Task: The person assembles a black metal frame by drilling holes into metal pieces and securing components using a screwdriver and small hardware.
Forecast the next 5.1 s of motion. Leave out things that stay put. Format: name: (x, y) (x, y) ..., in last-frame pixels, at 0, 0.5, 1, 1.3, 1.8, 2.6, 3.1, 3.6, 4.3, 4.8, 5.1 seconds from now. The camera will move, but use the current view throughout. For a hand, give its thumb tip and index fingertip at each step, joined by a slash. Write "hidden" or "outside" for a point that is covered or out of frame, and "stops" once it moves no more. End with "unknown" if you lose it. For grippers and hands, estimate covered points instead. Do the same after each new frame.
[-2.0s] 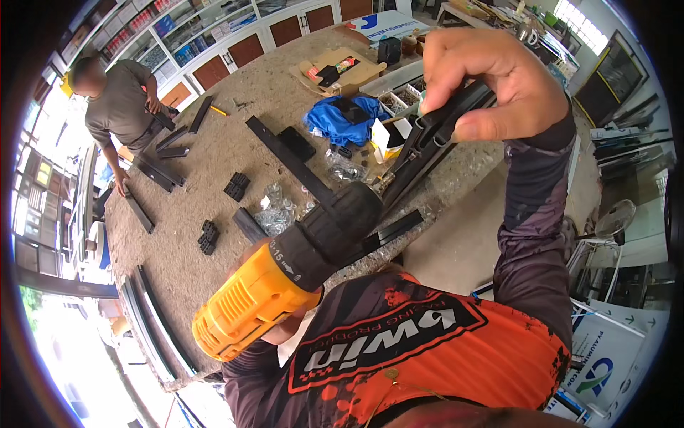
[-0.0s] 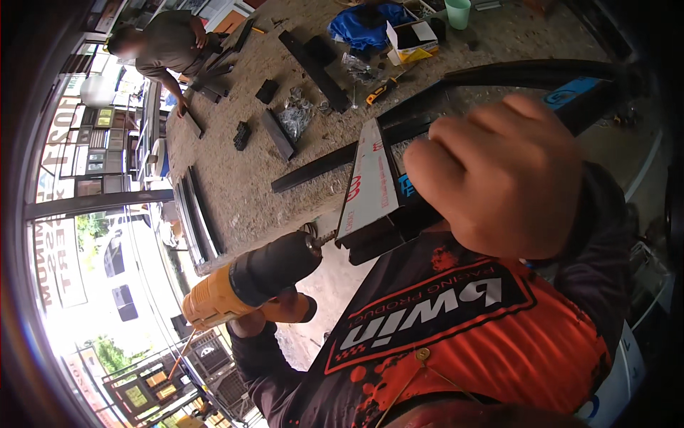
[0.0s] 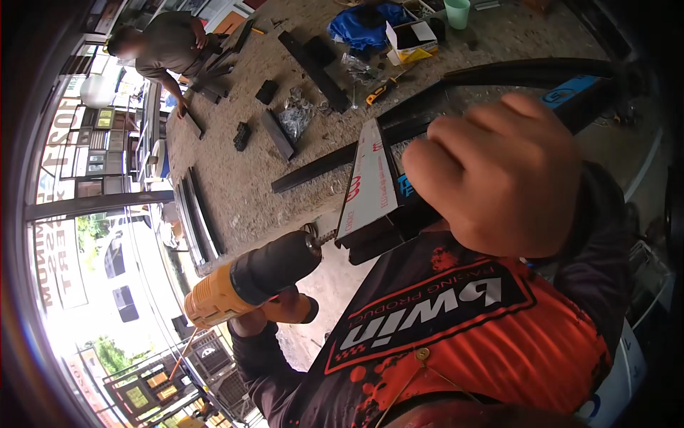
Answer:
yellow cordless drill: (245, 284) (248, 279) (249, 275) (247, 268) (226, 296) (220, 214) (251, 189) (251, 187) (244, 191) stops
black rectangular metal frame: (449, 123) (445, 109) (454, 101) (455, 88) (370, 159) (318, 38) (355, 9) (579, 38) (583, 53) (555, 45) (566, 51)
long black metal profile: (315, 169) (315, 169) (315, 169) (315, 169) (315, 169) (315, 169) (315, 169) (315, 169) (315, 169) (352, 105) (341, 87)
left hand: (242, 304)/(272, 277) (239, 298)/(283, 272) (239, 295)/(284, 267) (244, 287)/(287, 261) (282, 274)/(290, 236) (240, 210)/(222, 202) (262, 197)/(241, 195) (262, 198)/(240, 195) (300, 171)/(283, 169) (359, 178)/(332, 162) (355, 155)/(340, 140)
right hand: (451, 171)/(458, 164) (448, 166)/(456, 157) (452, 164)/(459, 154) (448, 163)/(461, 141) (426, 149)/(452, 86) (325, 14)/outside outside unknown

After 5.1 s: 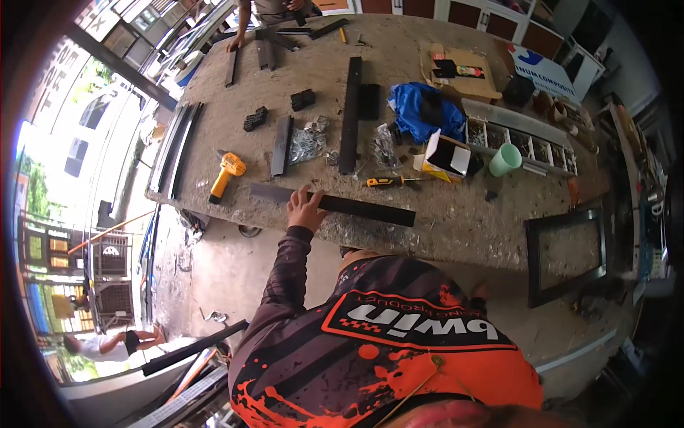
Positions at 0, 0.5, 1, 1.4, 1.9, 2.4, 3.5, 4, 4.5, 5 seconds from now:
long black metal profile: (336, 204) (333, 203) (345, 198) (299, 149) (303, 180) (328, 211) (327, 204) stops
left hand: (328, 212)/(326, 191) (325, 218)/(318, 186) (281, 186)/(286, 176) (243, 153)/(247, 141) (241, 168)/(244, 166) (284, 212)/(285, 201) unknown
right hand: (498, 288)/(497, 287) (443, 269)/(440, 273) (347, 255)/(354, 257) (290, 146)/(295, 137) (281, 169)/(294, 167) (322, 209)/(326, 208) (299, 184)/(305, 166) (240, 97)/(256, 98) (360, 184)/(363, 185) (386, 164)/(397, 161)

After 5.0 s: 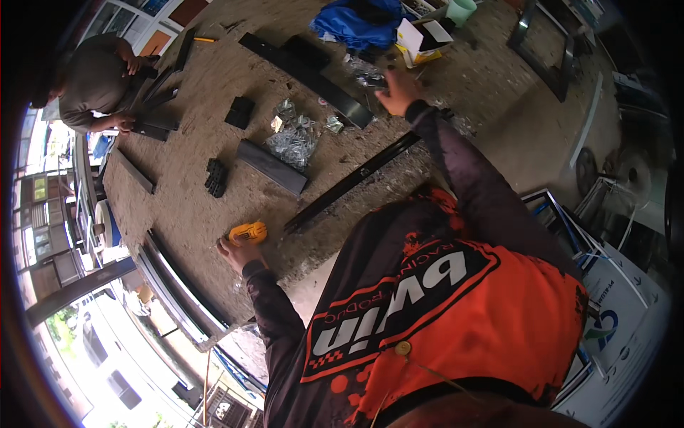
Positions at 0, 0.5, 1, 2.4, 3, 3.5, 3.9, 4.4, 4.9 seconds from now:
long black metal profile: (366, 171) (366, 171) (366, 171) (366, 171) (366, 171) (366, 171) (366, 171) (366, 171) (320, 127)
long black profile with white film: (307, 78) (307, 78) (292, 85) (284, 101) stops
small clear plastic bag: (367, 73) (354, 88) (358, 77) stops
left hand: (233, 235)/(222, 237) (233, 237)/(222, 239) (235, 236)/(222, 238) (244, 190)/(234, 187) (262, 119)/(257, 118) (212, 166)/(207, 168) (251, 246)/(243, 254) (251, 242)/(244, 252) (277, 235)/(252, 232)
right hand: (380, 89)/(384, 78) (372, 117)/(373, 108) (345, 140)/(349, 110) (349, 164)/(343, 147) (460, 184)/(463, 184) (415, 209)/(415, 206) (410, 209)/(406, 204) (394, 174)/(391, 155) (369, 127)/(364, 102)

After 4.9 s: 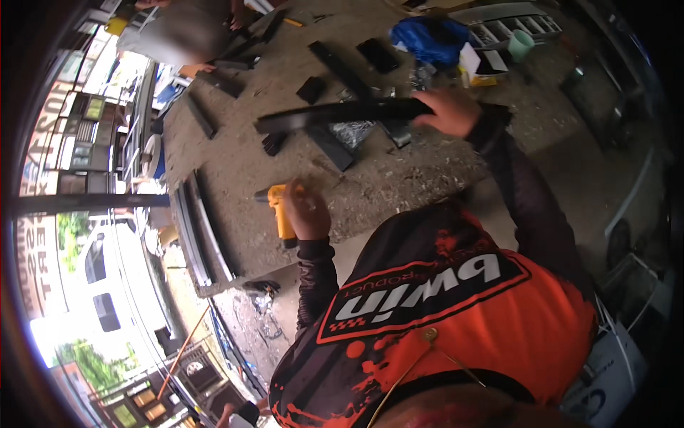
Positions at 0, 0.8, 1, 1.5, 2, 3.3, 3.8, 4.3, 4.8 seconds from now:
long black metal profile: (379, 110) (370, 122) (381, 126) (426, 171) (428, 160) (429, 163) stops
left hand: (314, 190)/(293, 179) (374, 131)/(357, 113) (386, 136)/(371, 118) (399, 188)/(390, 170) (396, 184)/(390, 167) (392, 182)/(377, 162) (290, 201)/(272, 205) stops
right hand: (421, 120)/(421, 99) (396, 129)/(388, 105) (408, 133)/(399, 110) (456, 168)/(451, 151) (460, 159)/(455, 144) (464, 160)/(459, 146) (460, 161)/(462, 144) stops

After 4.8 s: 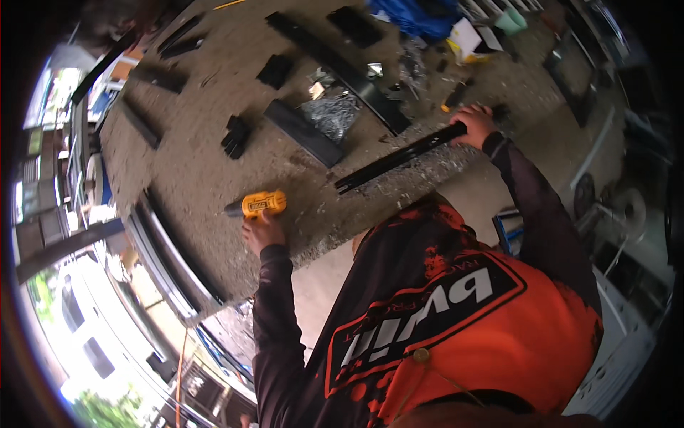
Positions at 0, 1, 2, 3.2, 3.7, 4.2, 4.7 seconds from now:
long black metal profile: (419, 148) (412, 149) (412, 149) (429, 142) (443, 154) (489, 182) (494, 184)
long black profile with white film: (342, 71) (339, 70) (320, 97) (349, 102) stops
left hand: (265, 211)/(245, 218) (263, 203)/(245, 212) (262, 202)/(247, 212) (260, 207)/(240, 214) (282, 185)/(260, 185) (248, 145)/(233, 142) (238, 151)/(219, 152)
right hand: (458, 143)/(458, 124) (367, 102)/(370, 103) (368, 140)/(331, 143) (373, 167)/(367, 145) (442, 161)/(440, 152) (480, 161)/(473, 156) (488, 158)/(478, 168)

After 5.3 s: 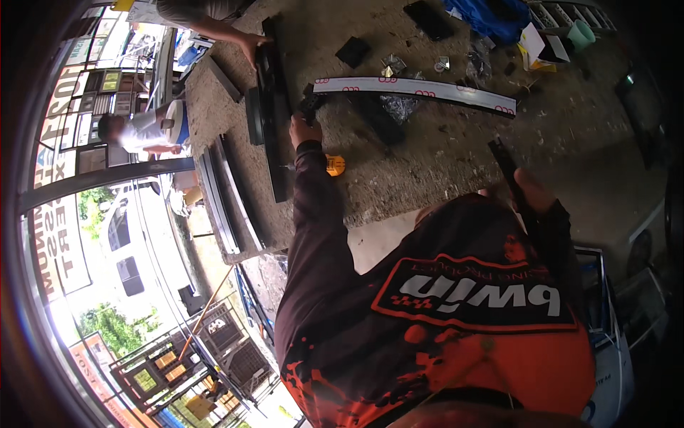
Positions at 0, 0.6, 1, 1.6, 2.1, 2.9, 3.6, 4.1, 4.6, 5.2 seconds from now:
long black metal profile: (522, 198) (453, 172) (494, 174) (543, 167) (538, 167) (539, 168) (554, 160) (535, 145) (540, 141) (540, 141)
long black profile with white film: (417, 89) (417, 89) (417, 89) (417, 89) (417, 89) (417, 89) (417, 89) (417, 89) (400, 87) (418, 94)
short black metal profile: (378, 118) (378, 118) (378, 118) (378, 118) (378, 118) (378, 118) (378, 118) (374, 115) (374, 132) (374, 139)
small black plastic insert: hidden (388, 144) (446, 132) (476, 133) (491, 153) (529, 151) (487, 155) hidden hidden hidden
left hand: (313, 123)/(304, 113) (396, 147)/(388, 145) (432, 138)/(420, 130) (469, 132)/(462, 117) (499, 153)/(485, 147) (526, 157)/(515, 140) (486, 150)/(480, 149) (384, 135)/(369, 143) (382, 143)/(366, 150) (384, 159)/(367, 156)
right hand: (518, 169)/(506, 181) (442, 169)/(446, 168) (482, 167)/(478, 163) (540, 148)/(532, 168) (536, 163)/(527, 166) (548, 163)/(536, 168) (527, 164)/(527, 141) (484, 162)/(478, 134) (472, 116)/(478, 92) (422, 165)/(424, 152)

